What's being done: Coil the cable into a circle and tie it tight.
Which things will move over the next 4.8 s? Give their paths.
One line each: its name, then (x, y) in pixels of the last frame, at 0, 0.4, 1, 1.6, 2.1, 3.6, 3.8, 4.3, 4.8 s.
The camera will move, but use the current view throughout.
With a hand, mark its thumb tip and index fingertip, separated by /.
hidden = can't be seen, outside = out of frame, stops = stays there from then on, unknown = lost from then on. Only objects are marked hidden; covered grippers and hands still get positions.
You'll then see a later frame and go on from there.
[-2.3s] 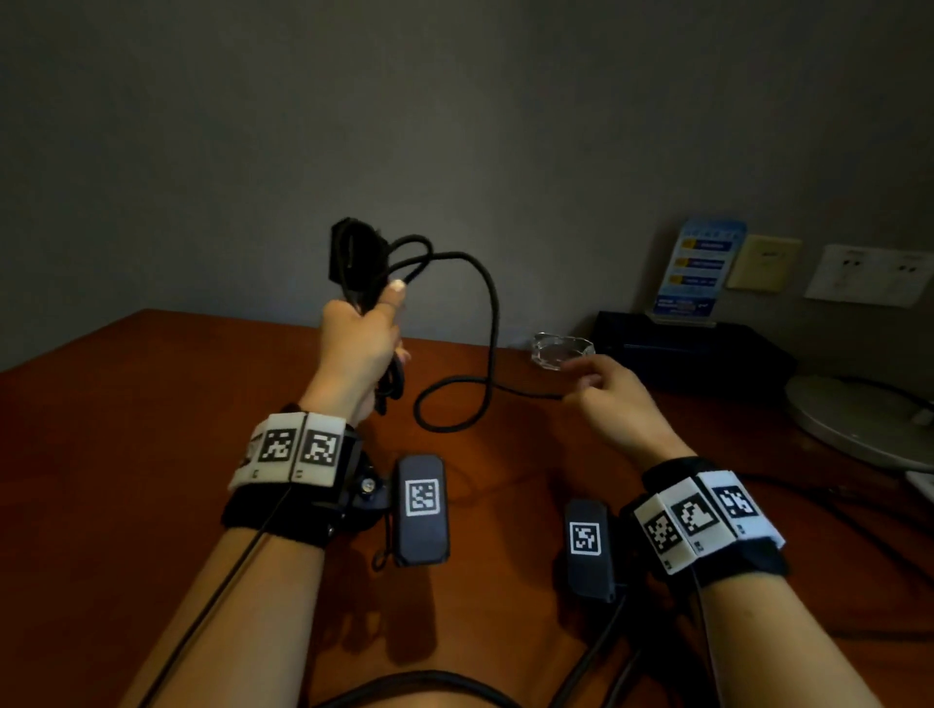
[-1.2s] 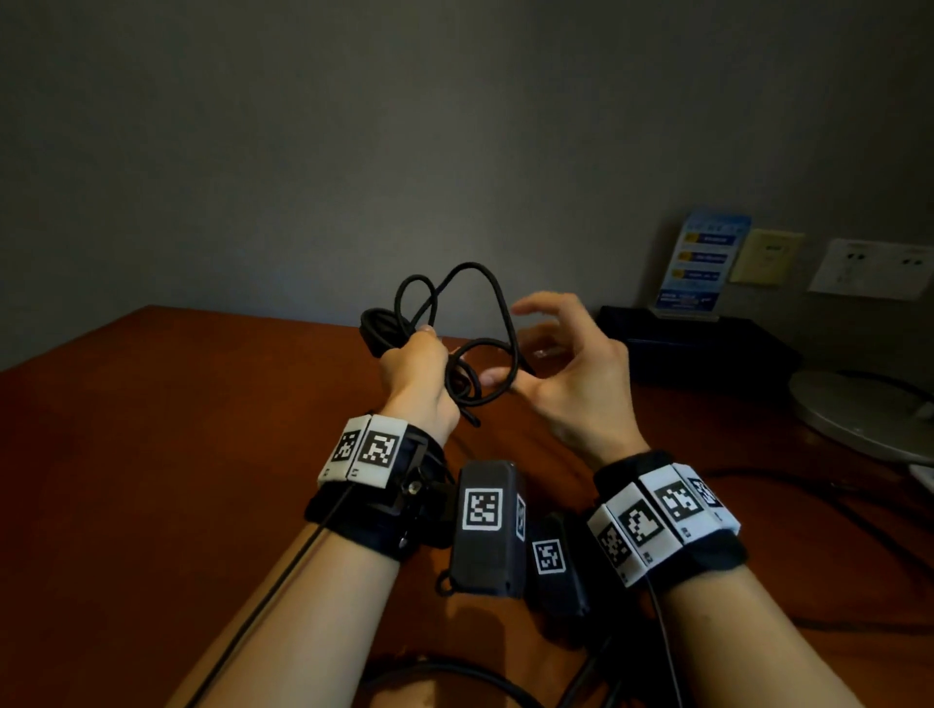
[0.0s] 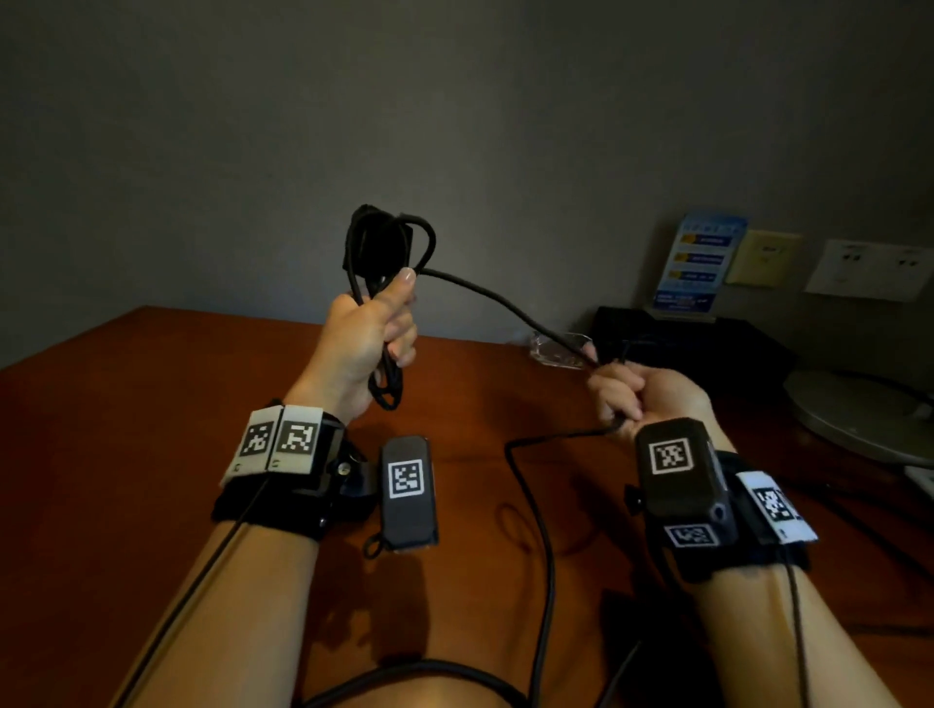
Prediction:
black power cable with plug: (376, 289) (266, 311) (345, 295) (384, 296) (452, 337) (438, 287) (424, 243) (167, 145) (358, 234)
left hand: (410, 273)/(410, 302) (289, 293)/(289, 314) (387, 282)/(373, 317) (437, 280)/(410, 331) (495, 349)/(455, 368) (389, 178)/(498, 296) (350, 123)/(462, 253) (114, 59)/(248, 178) (375, 126)/(420, 287)
right hand: (615, 355)/(600, 352) (584, 361)/(573, 370) (592, 363)/(586, 383) (533, 364)/(509, 416) (583, 299)/(557, 334) (569, 617)/(596, 560) (567, 555)/(569, 585) (526, 618)/(547, 670) (607, 446)/(572, 482)

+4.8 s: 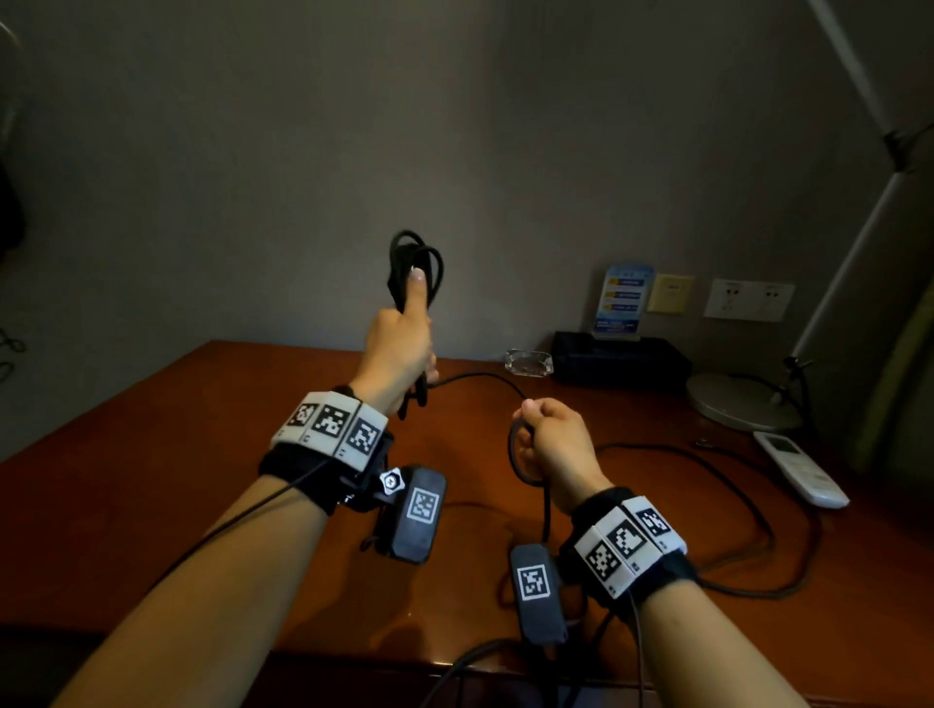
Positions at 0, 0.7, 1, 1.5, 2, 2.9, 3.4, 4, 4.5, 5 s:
black power cable with plug: (409, 301) (469, 361) (462, 339) (454, 322) (423, 332) (393, 351) (443, 376) (451, 375) (458, 395) (461, 387)
left hand: (421, 264)/(437, 323) (504, 353)/(483, 388) (490, 324)/(464, 343) (485, 300)/(477, 321) (451, 314)/(449, 353) (423, 327)/(423, 378) (448, 330)/(474, 383) (477, 361)/(498, 386) (485, 383)/(474, 420) (477, 381)/(476, 418)
right hand: (530, 400)/(513, 418) (469, 401)/(459, 400) (511, 406)/(468, 402) (465, 420)/(438, 439) (572, 391)/(554, 403) (459, 423)/(458, 442) (499, 353)/(485, 385) (521, 349)/(506, 367) (518, 352)/(504, 385) (487, 355)/(473, 389)

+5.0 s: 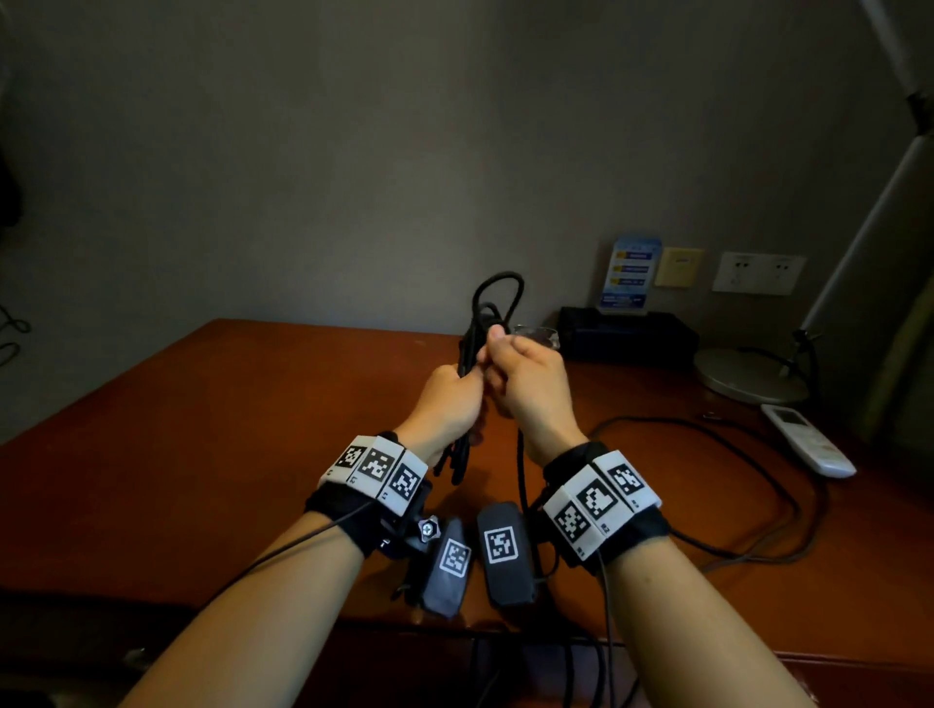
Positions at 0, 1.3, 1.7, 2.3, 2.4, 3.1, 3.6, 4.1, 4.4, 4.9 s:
black power cable with plug: (471, 359) (372, 310) (438, 374) (457, 411) (453, 418) (455, 417) (467, 445) (438, 422) (404, 383) (425, 377)
left hand: (487, 353)/(487, 390) (384, 263)/(398, 304) (485, 372)/(459, 397) (489, 420)/(487, 433) (486, 432)/(479, 448) (491, 437)/(468, 449) (503, 470)/(472, 476) (459, 429)/(437, 420) (422, 381)/(390, 375) (453, 378)/(442, 394)
right hand: (497, 326)/(484, 360) (459, 431)/(479, 470) (468, 418)/(484, 447) (473, 446)/(468, 462) (490, 452)/(485, 477) (594, 423)/(572, 429) (569, 394)/(534, 398) (568, 404)/(536, 416) (565, 421)/(549, 419) (578, 382)/(572, 379)

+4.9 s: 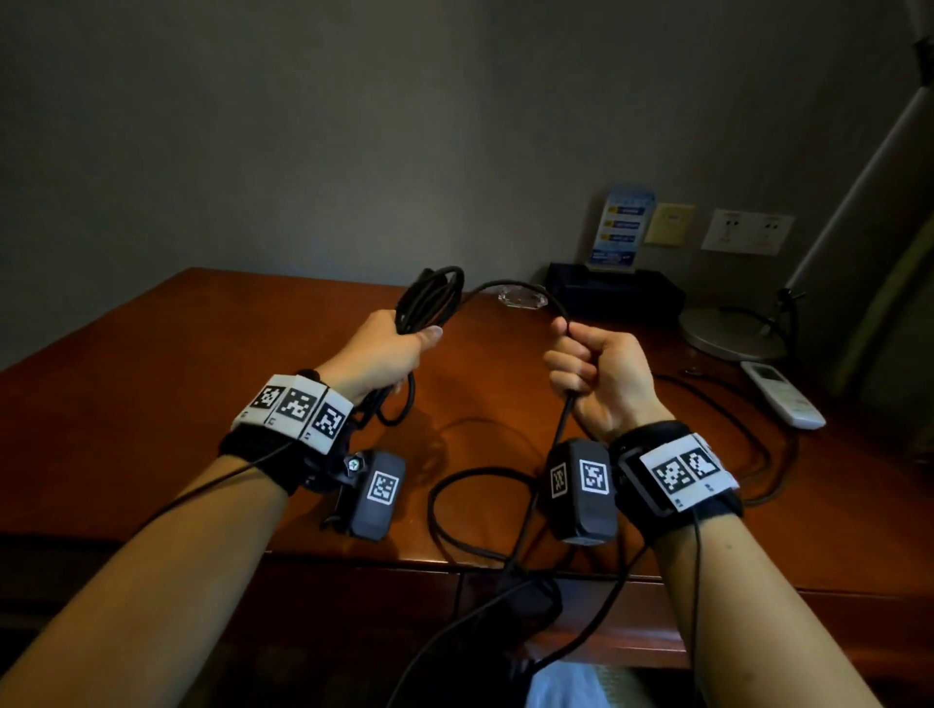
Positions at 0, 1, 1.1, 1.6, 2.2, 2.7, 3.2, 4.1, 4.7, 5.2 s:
black power cable with plug: (413, 324) (449, 330) (458, 330) (420, 304) (336, 272) (318, 264) (393, 308) (460, 367) (419, 349) (401, 333)
left hand: (441, 326)/(430, 342) (503, 326)/(480, 367) (505, 336)/(482, 369) (436, 292)/(449, 318) (354, 253)/(366, 271) (334, 253)/(350, 270) (421, 299)/(424, 325) (496, 400)/(482, 398) (456, 364)/(441, 365) (436, 337)/(434, 344)
right hand: (568, 331)/(562, 327) (465, 377)/(465, 396) (460, 378)/(460, 400) (464, 367)/(446, 402) (505, 400)/(508, 427) (537, 382)/(528, 398) (525, 356)/(517, 370) (502, 338)/(536, 330) (521, 357)/(523, 369) (526, 362)/(510, 365)

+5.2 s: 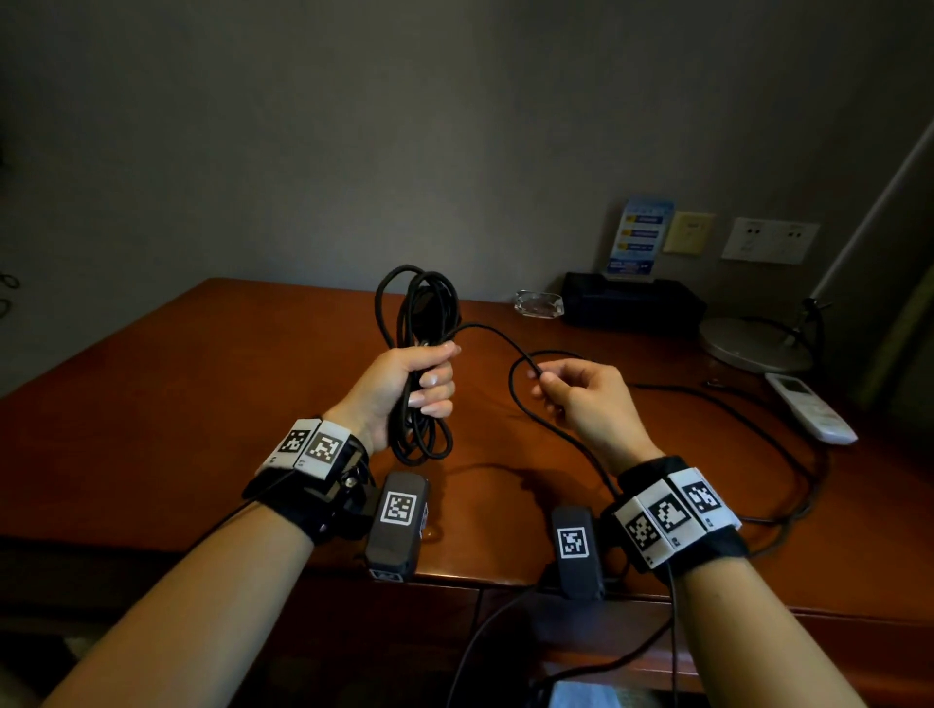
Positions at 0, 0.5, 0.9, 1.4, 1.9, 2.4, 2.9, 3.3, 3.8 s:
black power cable with plug: (420, 345) (478, 404) (481, 410) (473, 371) (479, 368) (495, 372) (499, 376) (492, 379) (480, 357)
left hand: (455, 348)/(454, 355) (519, 427)/(501, 445) (524, 466)/(491, 456) (516, 386)/(518, 387) (523, 370)/(524, 374) (544, 395)/(533, 400) (546, 410)/(524, 415) (536, 414)/(554, 407) (520, 368)/(516, 365)
right hand: (546, 373)/(529, 377) (559, 317)/(543, 306) (544, 341)/(529, 339) (535, 368)/(523, 344) (520, 372)/(508, 342) (528, 356)/(513, 330) (544, 350)/(549, 307) (561, 321)/(563, 292) (532, 322)/(523, 322)

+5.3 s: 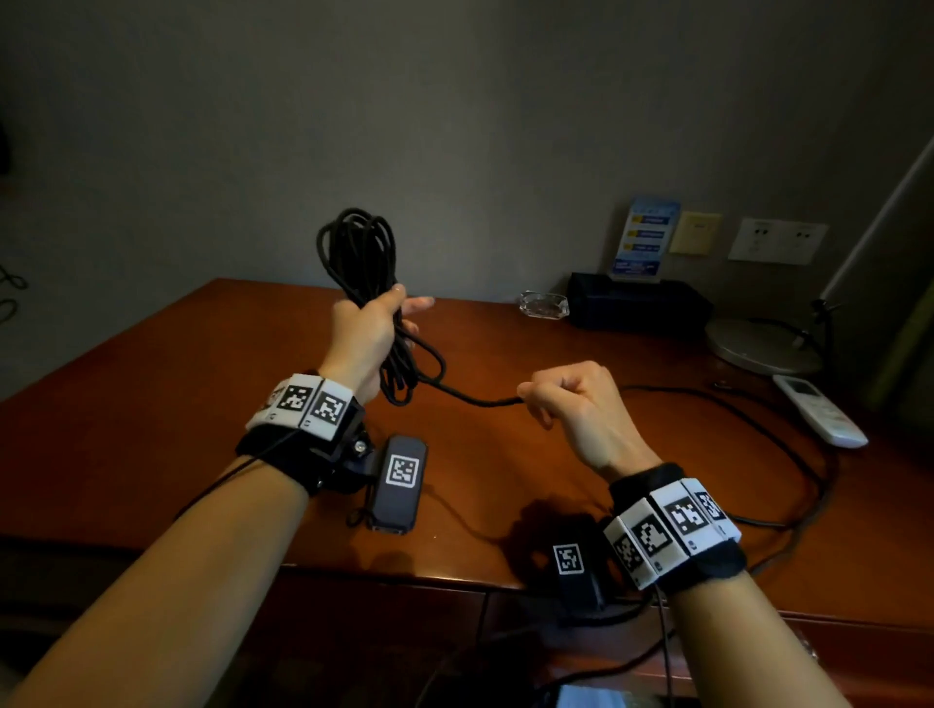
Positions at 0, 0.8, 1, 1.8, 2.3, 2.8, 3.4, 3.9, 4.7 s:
black power cable with plug: (374, 295) (488, 359) (494, 365) (438, 346) (471, 367) (486, 379) (487, 378) (416, 307) (401, 319)
left hand: (400, 286)/(407, 296) (519, 316)/(520, 360) (500, 323)/(533, 362) (472, 362)/(476, 355) (523, 376)/(500, 382) (516, 406)/(530, 391) (526, 404)/(528, 399) (448, 302)/(436, 304) (431, 302)/(414, 321)
right hand: (518, 380)/(548, 426) (523, 332)/(531, 340) (523, 327)/(566, 322) (572, 355)/(560, 372) (551, 330)/(538, 357) (521, 349)/(503, 376) (512, 350)/(521, 356) (505, 369)/(470, 418) (482, 444)/(465, 461)

